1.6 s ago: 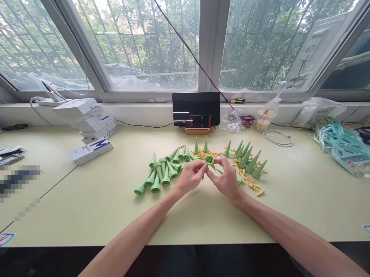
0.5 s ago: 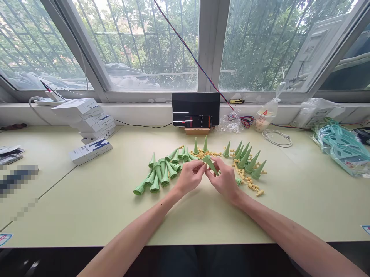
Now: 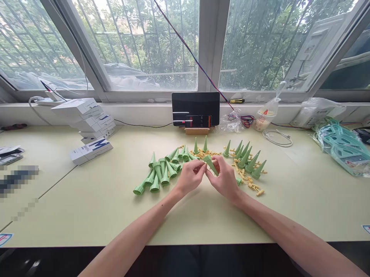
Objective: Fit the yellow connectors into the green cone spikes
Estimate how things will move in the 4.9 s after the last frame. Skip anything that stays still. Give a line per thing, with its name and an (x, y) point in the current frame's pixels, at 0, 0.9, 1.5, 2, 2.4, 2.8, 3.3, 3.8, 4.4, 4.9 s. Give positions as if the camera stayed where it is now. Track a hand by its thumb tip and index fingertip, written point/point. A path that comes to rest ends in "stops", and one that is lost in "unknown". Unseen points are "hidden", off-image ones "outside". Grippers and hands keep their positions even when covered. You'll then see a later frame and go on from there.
right hand: (208, 169)/(210, 162) (208, 167)/(208, 160) (207, 167)/(210, 158) (207, 167)/(206, 159) (207, 168)/(209, 158) (209, 168)/(208, 160) (210, 169)/(207, 160) (209, 169)/(204, 154) stops

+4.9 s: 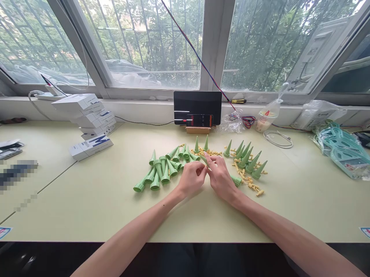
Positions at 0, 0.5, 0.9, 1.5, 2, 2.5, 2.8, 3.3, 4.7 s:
right hand: (209, 168)/(204, 152) (210, 168)/(204, 151) (211, 169)/(204, 157) (210, 168)/(202, 155) (211, 168)/(205, 158) (209, 166)/(207, 157) (209, 166)/(208, 159) (210, 169)/(212, 161) (207, 166)/(207, 160)

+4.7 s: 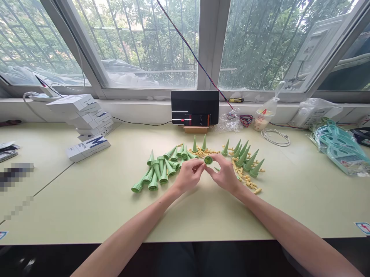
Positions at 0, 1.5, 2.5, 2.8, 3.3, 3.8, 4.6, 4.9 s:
left hand: (205, 165)/(204, 173) (205, 162)/(208, 168) (204, 159)/(204, 171) (206, 165)/(205, 165) (207, 169)/(204, 176) (207, 171)/(203, 179) (209, 172)/(205, 180) (209, 173)/(205, 180)
right hand: (205, 166)/(205, 160) (204, 165)/(204, 159) (211, 159)/(208, 159) (212, 158)/(209, 160) (212, 157)/(211, 164) (210, 158)/(211, 166) stops

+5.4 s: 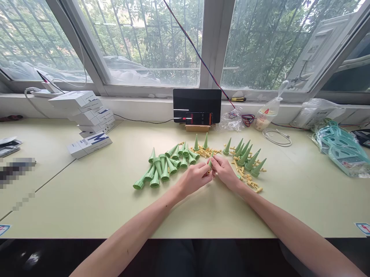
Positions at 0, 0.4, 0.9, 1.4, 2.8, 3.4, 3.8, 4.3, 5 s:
left hand: (210, 171)/(206, 178) (212, 173)/(206, 178) (216, 176)/(211, 174) (216, 176)/(211, 174) (207, 165)/(205, 172) stops
right hand: (209, 158)/(212, 167) (209, 157)/(211, 167) (210, 158)/(213, 169) (210, 157)/(212, 169) (217, 156)/(214, 163) stops

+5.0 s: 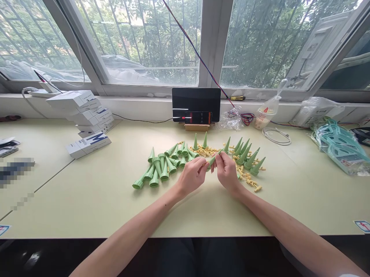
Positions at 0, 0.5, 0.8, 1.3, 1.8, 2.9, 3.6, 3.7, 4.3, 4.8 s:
left hand: (207, 164)/(205, 172) (207, 164)/(205, 172) (207, 164)/(205, 173) (208, 164)/(205, 172) (215, 172)/(208, 172) (209, 165)/(207, 168) (206, 164)/(205, 170) (205, 162)/(203, 169) (202, 155)/(193, 168) (202, 170)/(206, 166)
right hand: (217, 155)/(214, 163) (216, 155)/(214, 163) (216, 154)/(214, 162) (216, 154)/(213, 162) (215, 152)/(213, 160) (215, 151)/(215, 161) (213, 153)/(212, 160) (212, 153)/(211, 158) (207, 161)/(205, 166) (205, 164)/(202, 163)

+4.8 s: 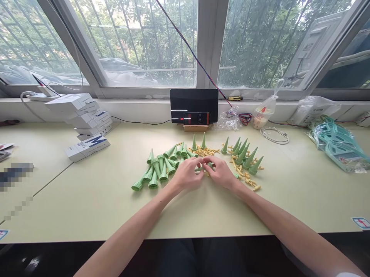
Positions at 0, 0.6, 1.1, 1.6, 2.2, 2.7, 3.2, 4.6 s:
green cone spike: (206, 165) (200, 166) (200, 174) stops
small yellow connector: hidden hidden hidden hidden hidden hidden (211, 156) (203, 160)
left hand: (201, 171)/(206, 167) (201, 172)/(204, 163) (197, 160)/(198, 160) (198, 160)/(199, 162) (199, 160)/(200, 161) (199, 160)/(200, 162) (199, 160)/(200, 162) (202, 157)/(202, 163)
right hand: (204, 165)/(201, 164) (209, 159)/(207, 157) (213, 159)/(210, 152) (212, 156)/(208, 152) (212, 157)/(207, 154) (213, 159)/(207, 153) (214, 159)/(208, 154) (204, 163)/(203, 159)

